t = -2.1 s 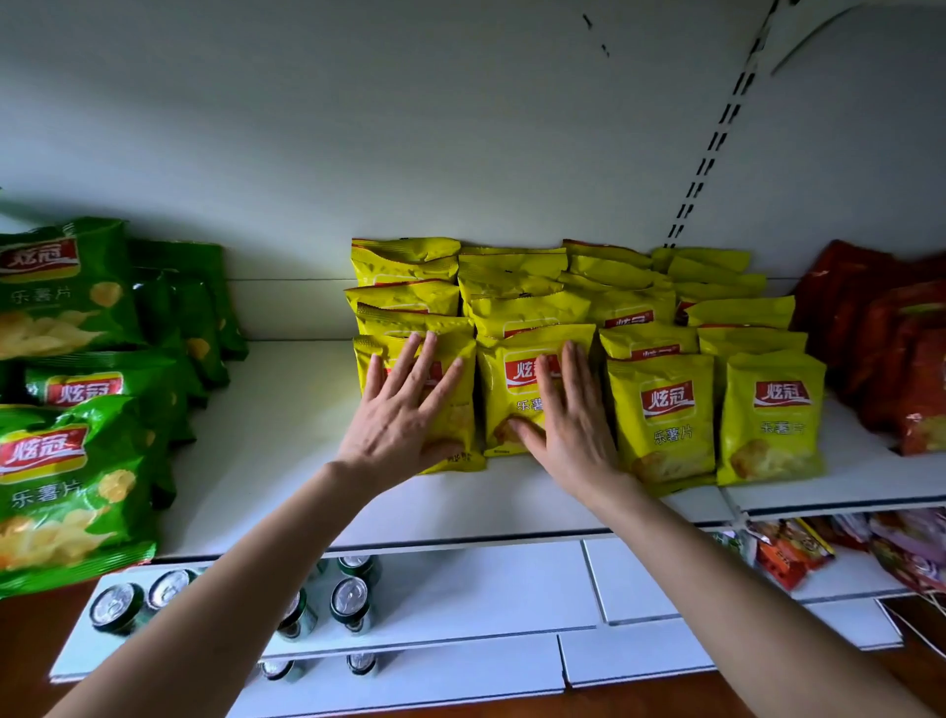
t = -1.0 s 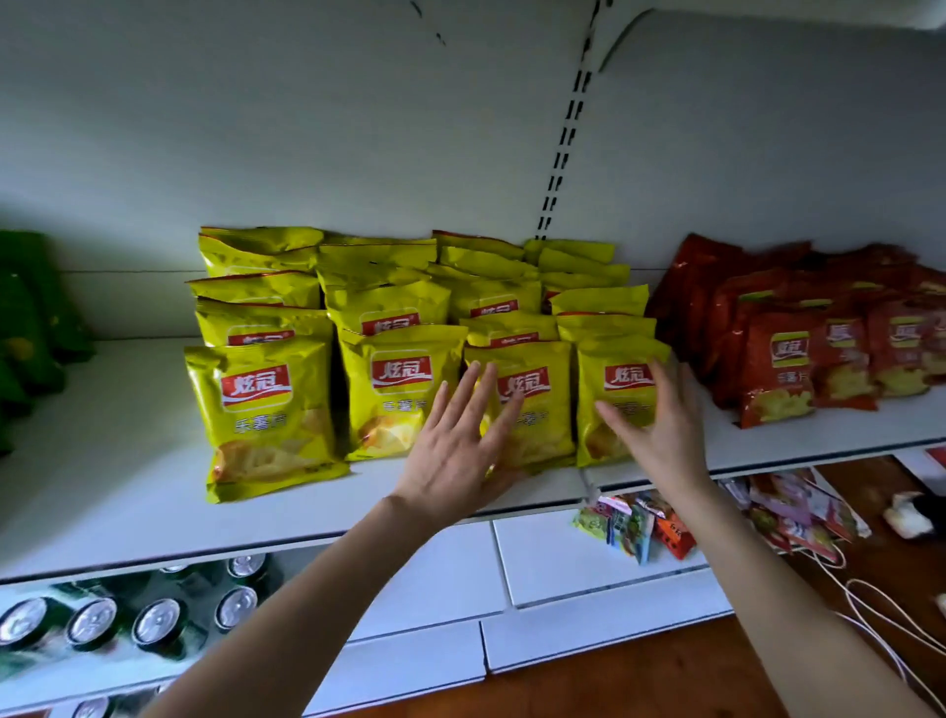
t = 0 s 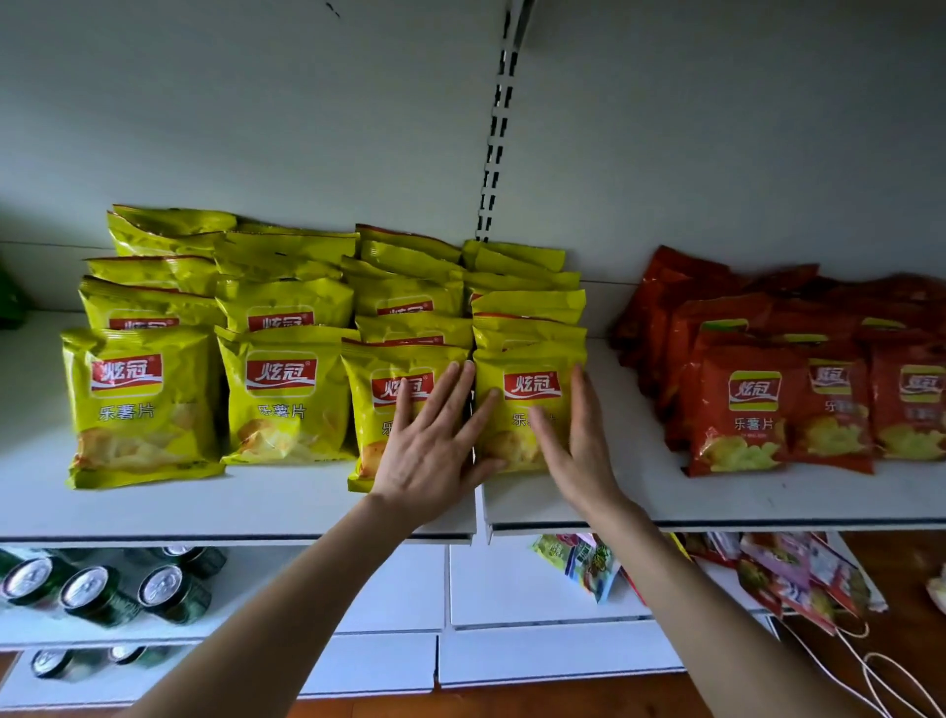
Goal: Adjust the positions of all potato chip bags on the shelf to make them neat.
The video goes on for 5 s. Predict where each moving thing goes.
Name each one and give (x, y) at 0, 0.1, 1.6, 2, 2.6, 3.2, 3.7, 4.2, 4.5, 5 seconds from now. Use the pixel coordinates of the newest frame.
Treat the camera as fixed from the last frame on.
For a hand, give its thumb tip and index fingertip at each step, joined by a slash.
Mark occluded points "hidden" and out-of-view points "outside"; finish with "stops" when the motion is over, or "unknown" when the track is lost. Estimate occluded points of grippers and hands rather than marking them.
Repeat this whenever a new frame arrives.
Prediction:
yellow chip bag: (142, 406) (142, 406) (142, 406) (142, 406) (142, 406) (142, 406) (142, 406) (142, 406) (142, 406) (153, 382)
left hand: (505, 447)/(487, 385) (505, 448)/(488, 382) (471, 424)/(455, 383) (466, 419)/(452, 366) (479, 452)/(467, 368) (480, 443)/(456, 366) (462, 449)/(453, 389) (277, 484)/(285, 438) (167, 466)/(165, 405) (178, 462)/(184, 376)
right hand: (526, 404)/(572, 359) (544, 400)/(575, 359) (557, 385)/(598, 336) (506, 400)/(559, 355) (501, 452)/(559, 357) (502, 453)/(561, 356) (554, 390)/(574, 354) (383, 309)/(403, 267) (251, 387)/(273, 323) (278, 455)/(285, 379)

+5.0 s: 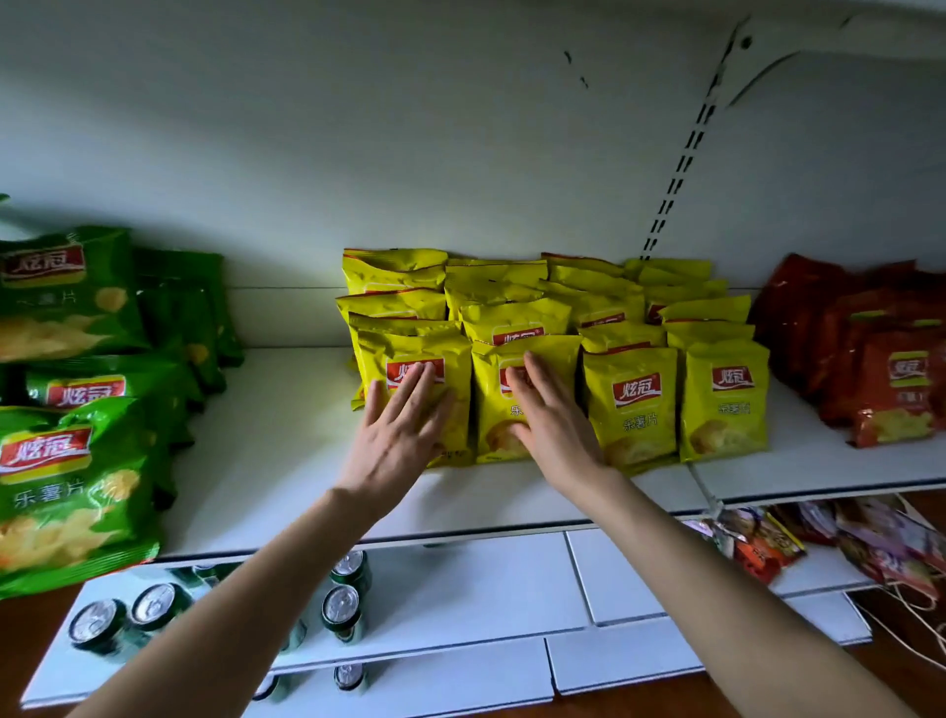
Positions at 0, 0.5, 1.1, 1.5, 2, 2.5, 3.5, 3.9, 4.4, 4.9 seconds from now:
yellow chip bag: (415, 400) (410, 425) (416, 415) stops
left hand: (427, 471)/(442, 392) (415, 394)/(376, 341) (415, 364)/(354, 290) (416, 366)/(368, 293) (415, 321)/(361, 249) (376, 283)/(364, 259) (395, 543)/(372, 513) (65, 637)/(76, 589) outside outside
right hand: (514, 457)/(513, 390) (455, 441)/(496, 369) (445, 436)/(476, 366) (442, 433)/(476, 367) (441, 408)/(479, 365) (462, 421)/(488, 381) (489, 359)/(490, 347) (197, 383)/(214, 359) (108, 307)/(155, 284) (99, 268)/(162, 254)

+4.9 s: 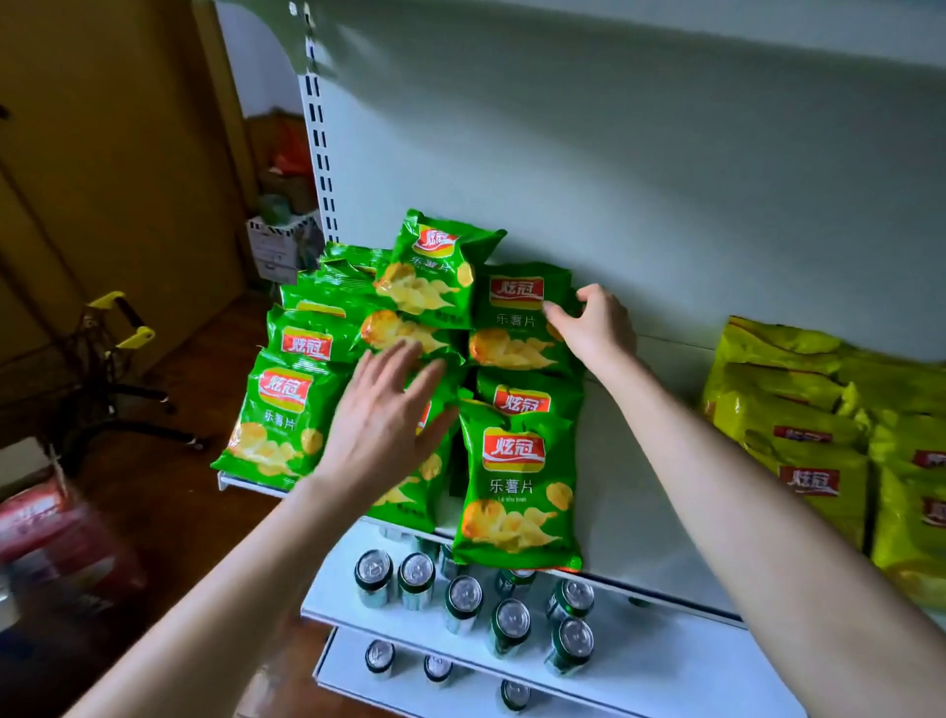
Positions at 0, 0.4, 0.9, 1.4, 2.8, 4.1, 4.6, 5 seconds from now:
green chip bag: (520, 315) (598, 295) (643, 357) (644, 325) stops
green chip bag: (433, 269) (438, 257) (466, 241) (548, 284) (621, 387) (629, 347) stops
green chip bag: (399, 327) (399, 327) (399, 327) (399, 327) (427, 302) (675, 384) (624, 412) (627, 411)
green chip bag: (516, 486) (516, 486) (516, 486) (516, 486) (516, 486) (521, 480) (511, 476) (509, 461)
left hand: (451, 407)/(430, 369) (430, 284)/(382, 269) (447, 287)/(408, 251) (527, 348)/(473, 277) (397, 305)/(373, 283) (585, 466)/(575, 442) (549, 528)/(540, 487) (525, 520)/(534, 473)
right hand: (545, 298)/(578, 292) (623, 291)/(641, 297) (673, 360)/(696, 354) (668, 312)/(676, 311) (678, 346)/(689, 344) (728, 355)/(733, 327) (668, 380)/(691, 345) (621, 435)/(630, 374)

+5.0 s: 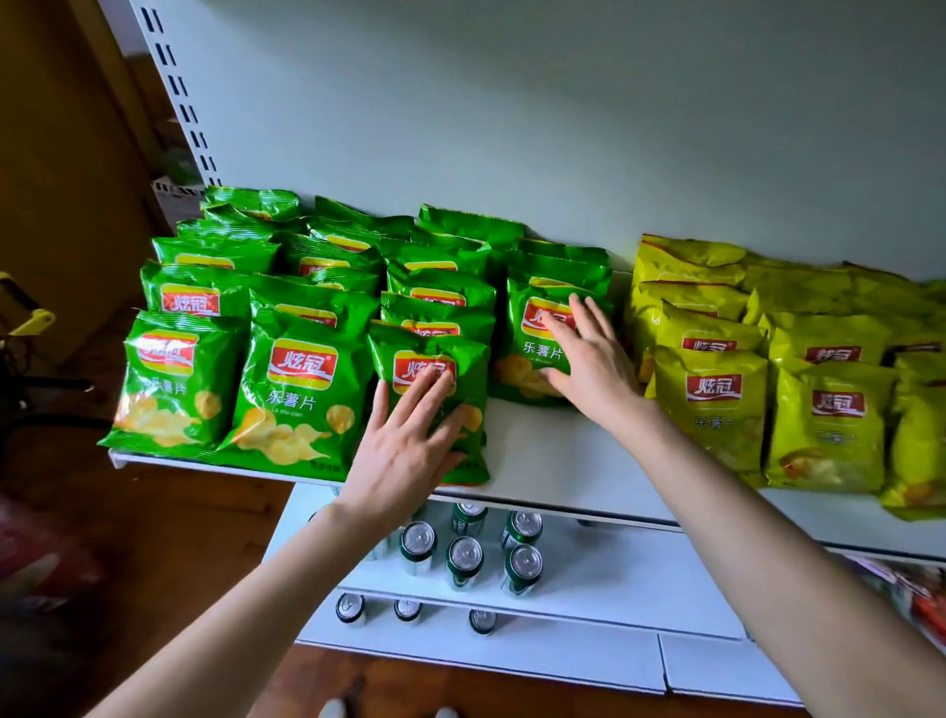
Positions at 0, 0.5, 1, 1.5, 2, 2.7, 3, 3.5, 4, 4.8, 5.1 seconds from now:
green chip bag: (430, 403) (421, 405) (418, 383) (413, 389) (417, 386) (417, 389) (391, 392) stops
green chip bag: (297, 397) (297, 397) (327, 380) (325, 378) (314, 380) stops
green chip bag: (167, 383) (167, 383) (167, 383) (167, 383) (167, 383) (200, 380) (213, 379) (189, 370) (198, 368) stops
left hand: (450, 458)/(455, 411) (417, 437)/(424, 414) (334, 440)/(349, 388) (342, 426)/(351, 384) (214, 398)/(158, 315) (222, 384)/(168, 297) (220, 379)/(156, 303) (183, 309)/(123, 248) (220, 285)/(179, 222) (200, 276)/(188, 210) (187, 263)/(170, 211)
right hand: (541, 364)/(546, 302) (478, 412)/(501, 360) (427, 398)/(465, 333) (354, 418)/(424, 367) (355, 421)/(426, 358) (372, 427)/(418, 369) (307, 400)/(369, 359) (223, 400)/(274, 327) (207, 376)/(280, 323) (214, 385)/(277, 325) (212, 385)/(274, 327)

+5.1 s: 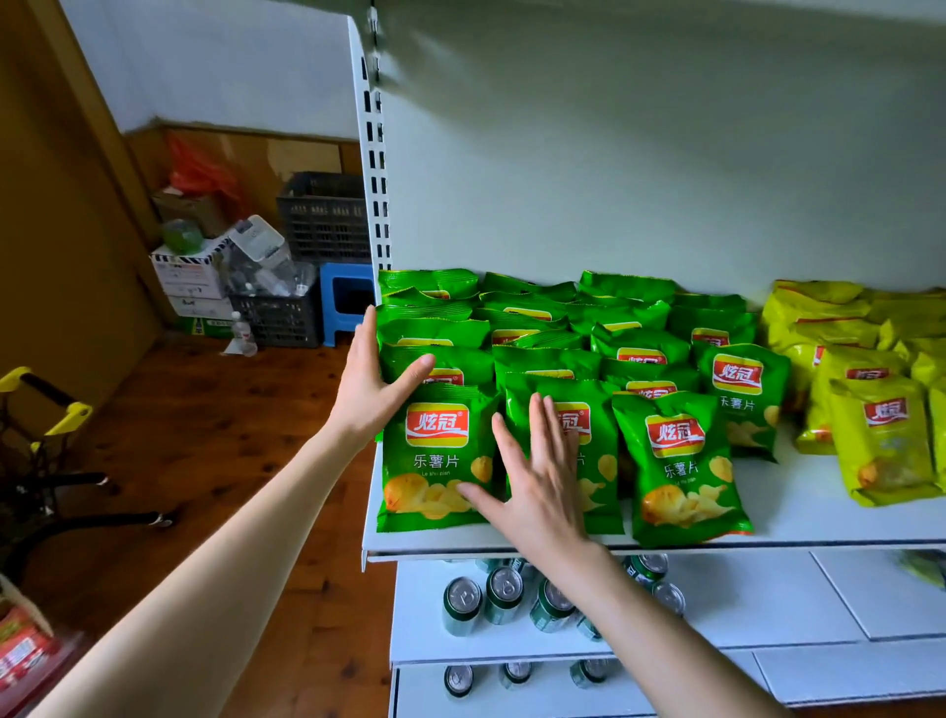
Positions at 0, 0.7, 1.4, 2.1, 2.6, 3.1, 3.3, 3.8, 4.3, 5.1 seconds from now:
green chip bag: (739, 398) (739, 398) (751, 394) (709, 377) (741, 381) (743, 401) (729, 398) (725, 397) (736, 350) (736, 350)
green chip bag: (680, 466) (678, 477) (670, 451) (670, 451) (670, 449) (655, 433) stops
green chip bag: (563, 454) (563, 454) (556, 468) (559, 468) (564, 469) (558, 468) (550, 467) (551, 466) (572, 471) (767, 421)
green chip bag: (436, 456) (436, 456) (436, 456) (436, 456) (436, 456) (436, 456) (436, 456) (436, 456) (436, 456) (419, 466)
left hand: (436, 356)/(371, 302) (624, 489)/(601, 432) (670, 490)/(623, 438) (667, 491)/(630, 426) (682, 483)/(629, 424) (652, 481)/(633, 429) (643, 480)/(619, 447) (642, 483)/(613, 450) (622, 473)/(601, 442) (485, 491)/(474, 438)
right hand: (461, 472)/(499, 406) (701, 441)/(739, 427) (742, 389)/(763, 378) (704, 365)/(744, 345) (693, 444)/(701, 405) (768, 397)/(792, 366) (749, 390)/(782, 350) (704, 426)/(735, 353) (719, 406)/(731, 369) (815, 433)/(833, 404)

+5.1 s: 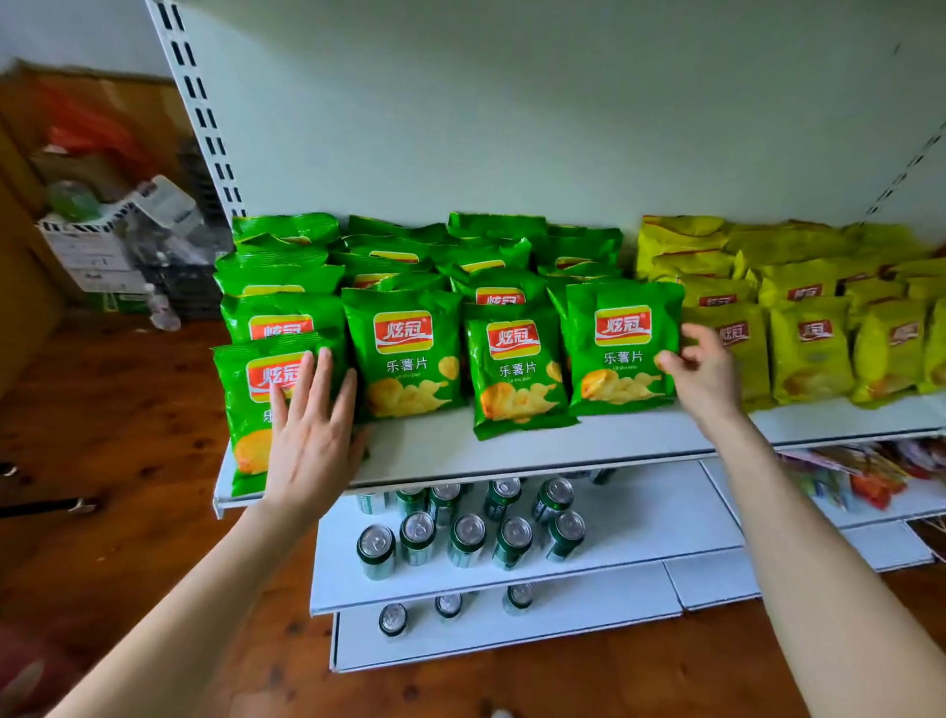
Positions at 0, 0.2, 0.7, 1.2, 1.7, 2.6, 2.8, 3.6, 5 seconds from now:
green chip bag: (281, 413) (286, 409) (341, 400) (344, 396) (325, 397) (321, 405) (308, 403) (285, 358) (283, 374)
left hand: (354, 433)/(340, 383) (345, 430)/(338, 377) (395, 414)/(389, 366) (398, 408)/(390, 361) (378, 410)/(378, 359) (314, 416)/(246, 364) (305, 392)/(246, 345) (292, 362)/(244, 314) (289, 299)/(231, 246)
right hand: (660, 355)/(679, 328) (653, 355)/(670, 327) (628, 358)/(633, 340) (591, 365)/(602, 338) (526, 388)/(548, 351) (439, 398)/(456, 370) (334, 415)/(371, 350) (442, 387)/(459, 335) (307, 413)/(336, 320)

